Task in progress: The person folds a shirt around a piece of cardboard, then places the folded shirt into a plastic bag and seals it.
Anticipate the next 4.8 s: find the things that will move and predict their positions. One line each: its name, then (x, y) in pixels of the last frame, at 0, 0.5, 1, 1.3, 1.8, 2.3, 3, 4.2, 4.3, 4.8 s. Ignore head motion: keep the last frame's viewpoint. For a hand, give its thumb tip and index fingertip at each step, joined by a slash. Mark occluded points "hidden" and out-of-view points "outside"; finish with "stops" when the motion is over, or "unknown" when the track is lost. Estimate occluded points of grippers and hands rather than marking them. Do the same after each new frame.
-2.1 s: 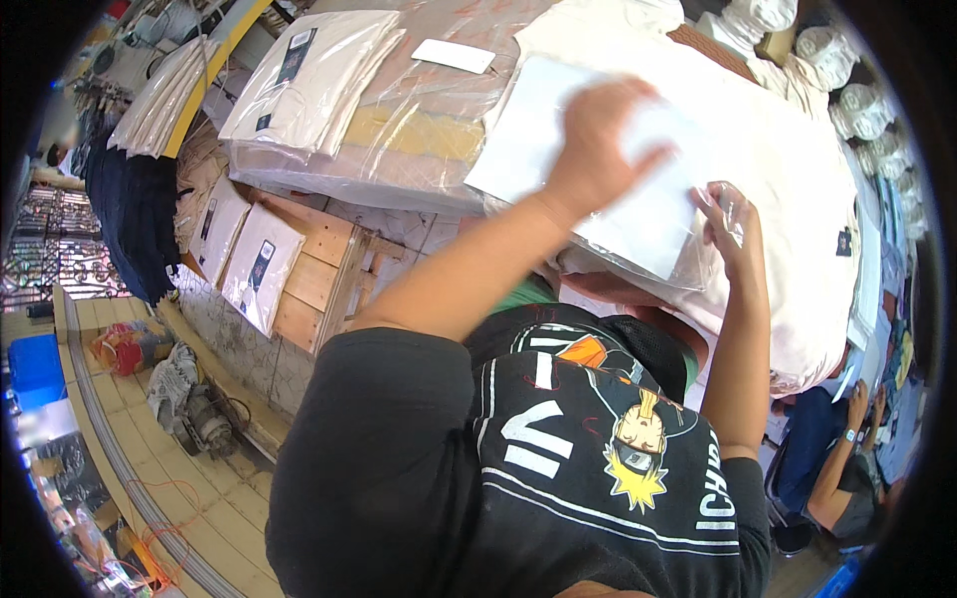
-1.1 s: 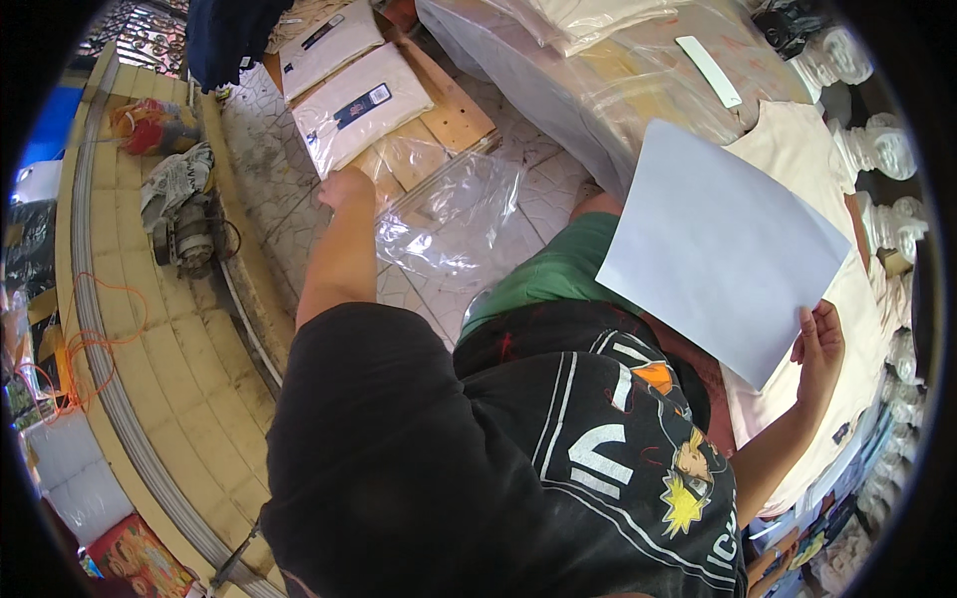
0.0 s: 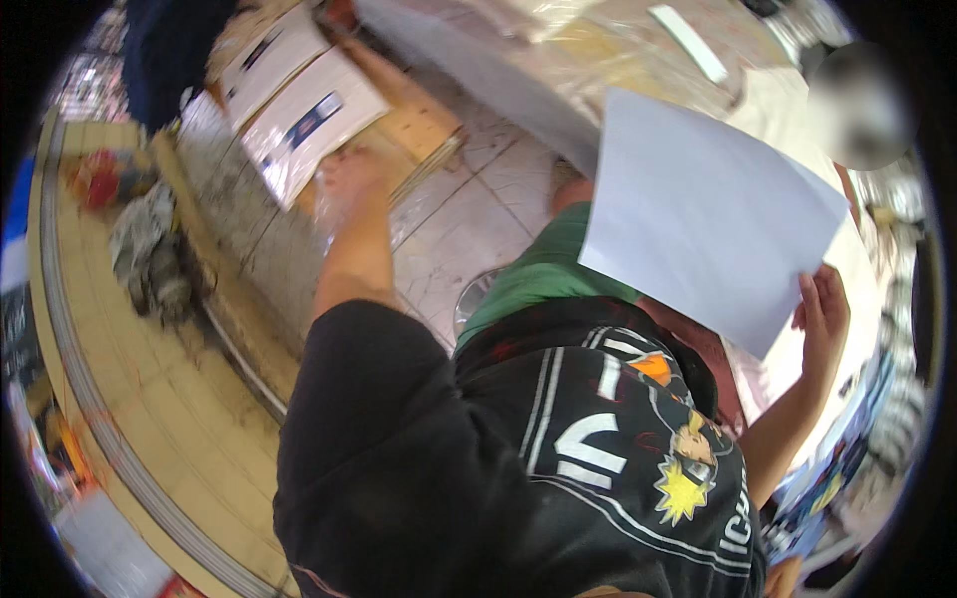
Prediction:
clear plastic bag: (351, 197) (368, 206) (412, 186) stops
cardboard sheet: (706, 217) (808, 235) (792, 242) (838, 269) (771, 200) (763, 195) (785, 194) stops
left hand: (359, 152)/(339, 154) (340, 161)/(322, 168) (660, 145)/(670, 115) (755, 187)/(772, 147) (693, 131)/(675, 92) (695, 141)/(696, 109) (738, 235)/(755, 201) (733, 264)/(752, 204) stops
right hand: (805, 274)/(804, 265) (835, 317)/(835, 316) (808, 325)/(823, 298) (851, 330)/(863, 310) (816, 256)/(808, 251) (811, 255)/(804, 266) (818, 255)/(810, 258) (809, 251)/(804, 258) stops

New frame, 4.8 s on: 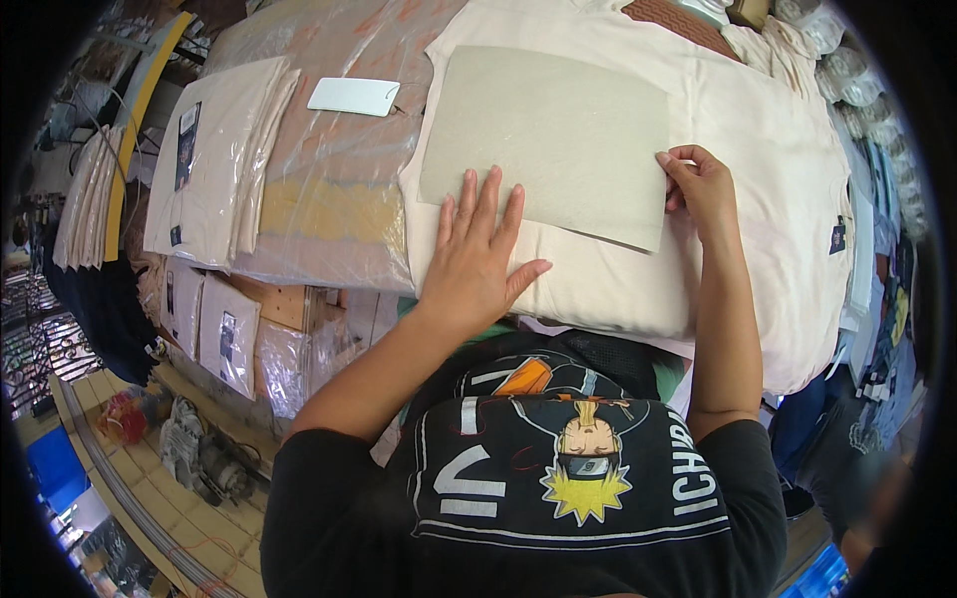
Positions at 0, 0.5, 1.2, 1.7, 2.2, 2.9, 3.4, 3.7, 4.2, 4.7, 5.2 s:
cardboard sheet: (547, 142) (546, 145) (548, 144) (550, 143) (546, 142) (540, 120) stops
cream long-sleeved shirt: (636, 176) (636, 176) (636, 176) (636, 176) (636, 176) (636, 176) (644, 201) (653, 193) (658, 186) (675, 154) (641, 146)
left hand: (543, 260)/(518, 184) (559, 161)/(521, 102) (548, 139)/(512, 85) unknown
right hand: (660, 155)/(665, 163) (658, 155)/(662, 162) (665, 158)/(666, 168) (655, 175)/(657, 180) (658, 176)/(660, 182) (729, 196)/(729, 198) (760, 369)/(751, 376) (779, 377)/(767, 371) (818, 373)/(816, 361) (869, 278)/(864, 264) (823, 231)/(832, 218)

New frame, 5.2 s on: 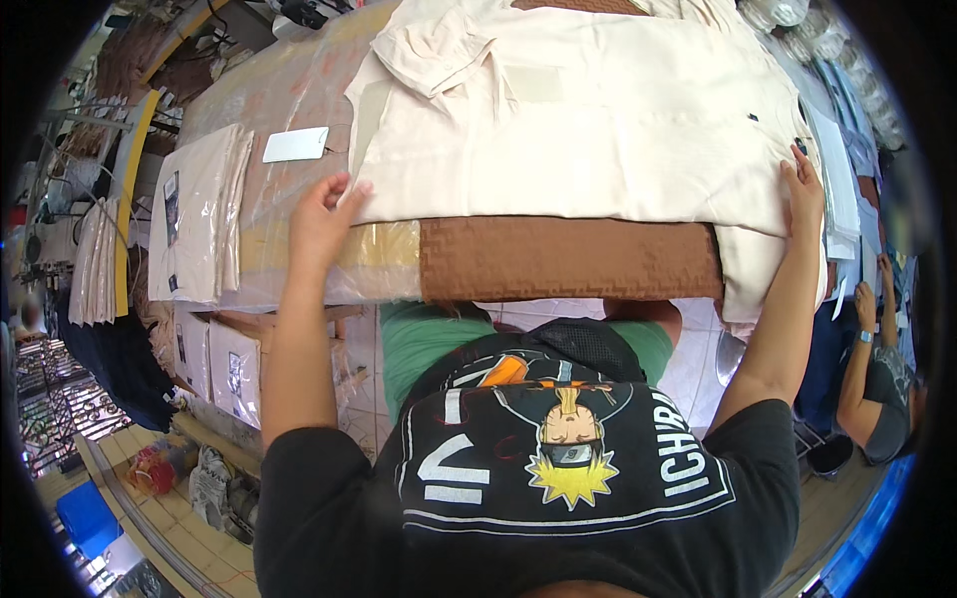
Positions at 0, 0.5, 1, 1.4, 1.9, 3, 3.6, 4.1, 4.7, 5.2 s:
cream long-sleeved shirt: (576, 127) (612, 130) (621, 130) (620, 125) (591, 117) (560, 107) (542, 109) (561, 116) (586, 117) (611, 113)
left hand: (357, 184)/(341, 176) (526, 117)/(525, 86) (518, 99)/(523, 72) (565, 172)/(570, 125) (486, 166)/(475, 126) (431, 10)/(412, 4) (389, 176)/(396, 162) (385, 67)/(373, 51) (447, 89)/(431, 75) (450, 87)/(440, 69)
right hand: (783, 159)/(791, 143) (777, 140)/(780, 144) (786, 141)/(789, 136) (728, 167)/(753, 135) (503, 85)/(480, 50) outside outside outside (665, 135)/(676, 144) (659, 136)/(667, 137)

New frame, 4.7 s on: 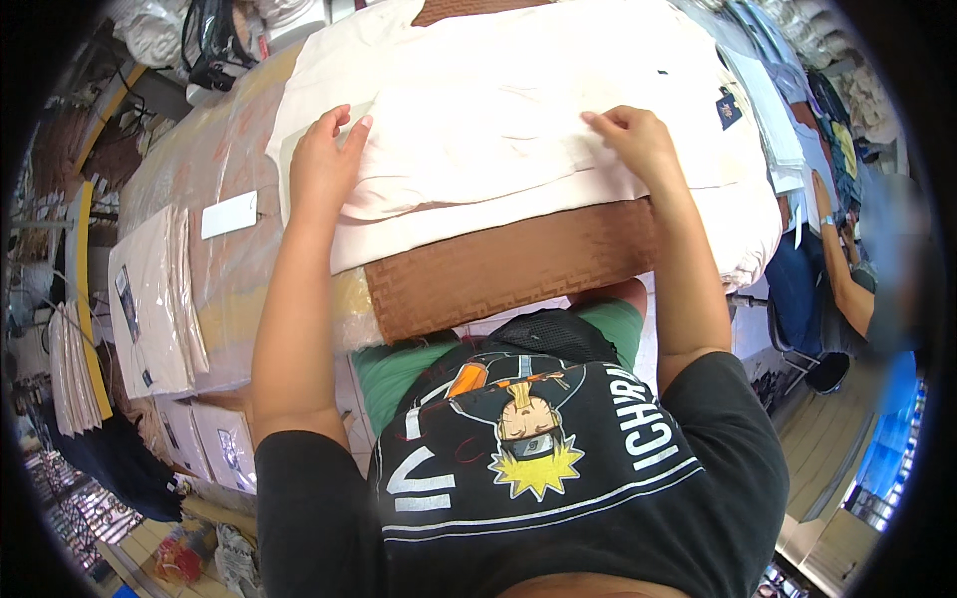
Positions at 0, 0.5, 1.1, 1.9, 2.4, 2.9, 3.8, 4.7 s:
cream long-sleeved shirt: (508, 120) (541, 107) (527, 113) (495, 131) (495, 131) (492, 129) (484, 120) (492, 145)
left hand: (365, 125)/(348, 114) (369, 122)/(356, 105) (318, 35)/(296, 47) (331, 20)/(313, 30) (327, 21)/(312, 29) outside/(351, 1) outside (216, 248)/(192, 215)
right hand: (590, 121)/(603, 126) (584, 124)/(592, 123) (663, 49)/(663, 40) (664, 26)/(666, 24) (659, 27)/(660, 25) (660, 26)/(660, 23) (718, 60)/(720, 53) (720, 108)/(718, 99)

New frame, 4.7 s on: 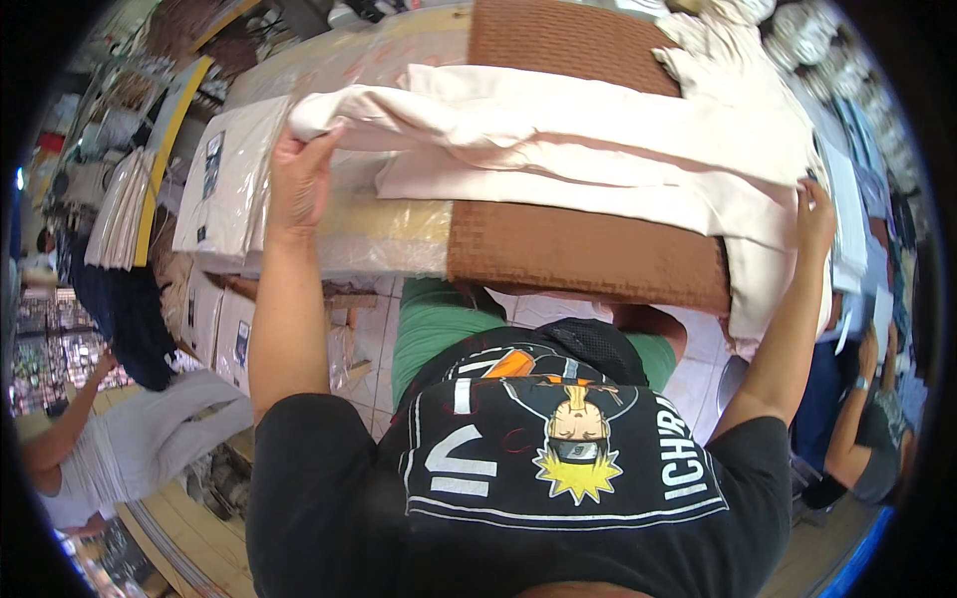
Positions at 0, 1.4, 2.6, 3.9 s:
cream long-sleeved shirt: (598, 142) (622, 161) (525, 167) (599, 154)
left hand: (331, 130)/(320, 99) (464, 106)/(437, 81) (431, 328)/(437, 267) (479, 77)/(480, 75)
right hand: (805, 189)/(806, 180) (757, 157)/(778, 142) (472, 317)/(464, 304) (674, 115)/(670, 118)

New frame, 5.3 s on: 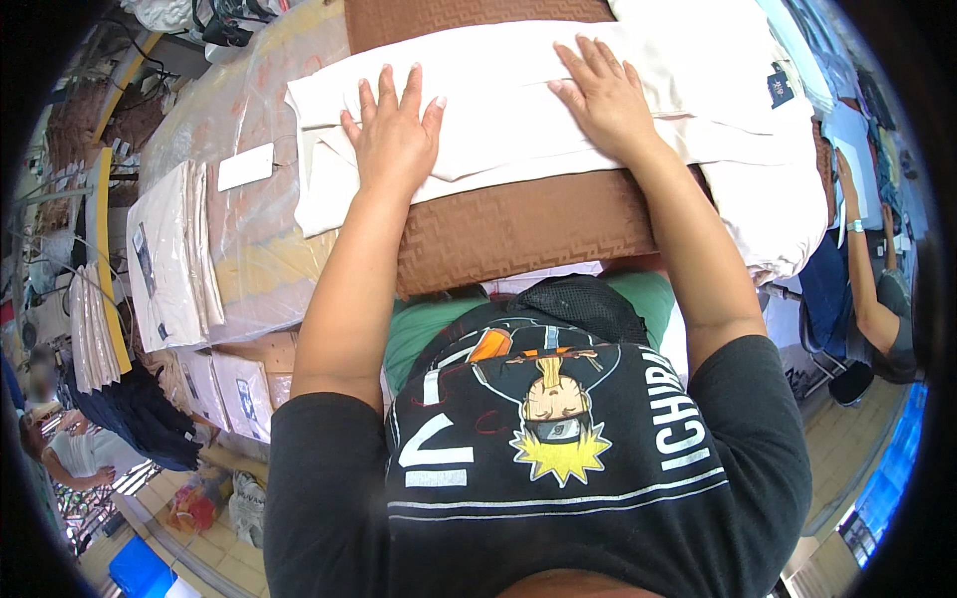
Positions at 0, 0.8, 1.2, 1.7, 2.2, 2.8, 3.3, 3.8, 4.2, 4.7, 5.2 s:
cream long-sleeved shirt: (516, 105) (532, 103) (581, 94) (586, 97) (586, 102) (564, 96) (545, 105) (545, 106) (546, 105) (540, 101) (509, 103)
left hand: (442, 104)/(416, 70) (483, 103)/(468, 65) (558, 70)/(534, 28) (648, 111)/(622, 59) (702, 144)/(693, 85) (603, 2)/(653, 41) (637, 57)/(630, 50) (628, 65)/(622, 53) (635, 83)/(616, 55) (708, 172)/(683, 97) (688, 126)/(673, 89)
right hand: (555, 80)/(562, 43) (590, 179)/(589, 172) (835, 235)/(845, 222) (711, 85)/(729, 57) (746, 101)/(757, 107) (690, 76)/(698, 38) (711, 116)/(714, 112) (705, 127)/(710, 132) (711, 143)/(715, 132) (714, 134)/(711, 120) (730, 90)/(716, 51)

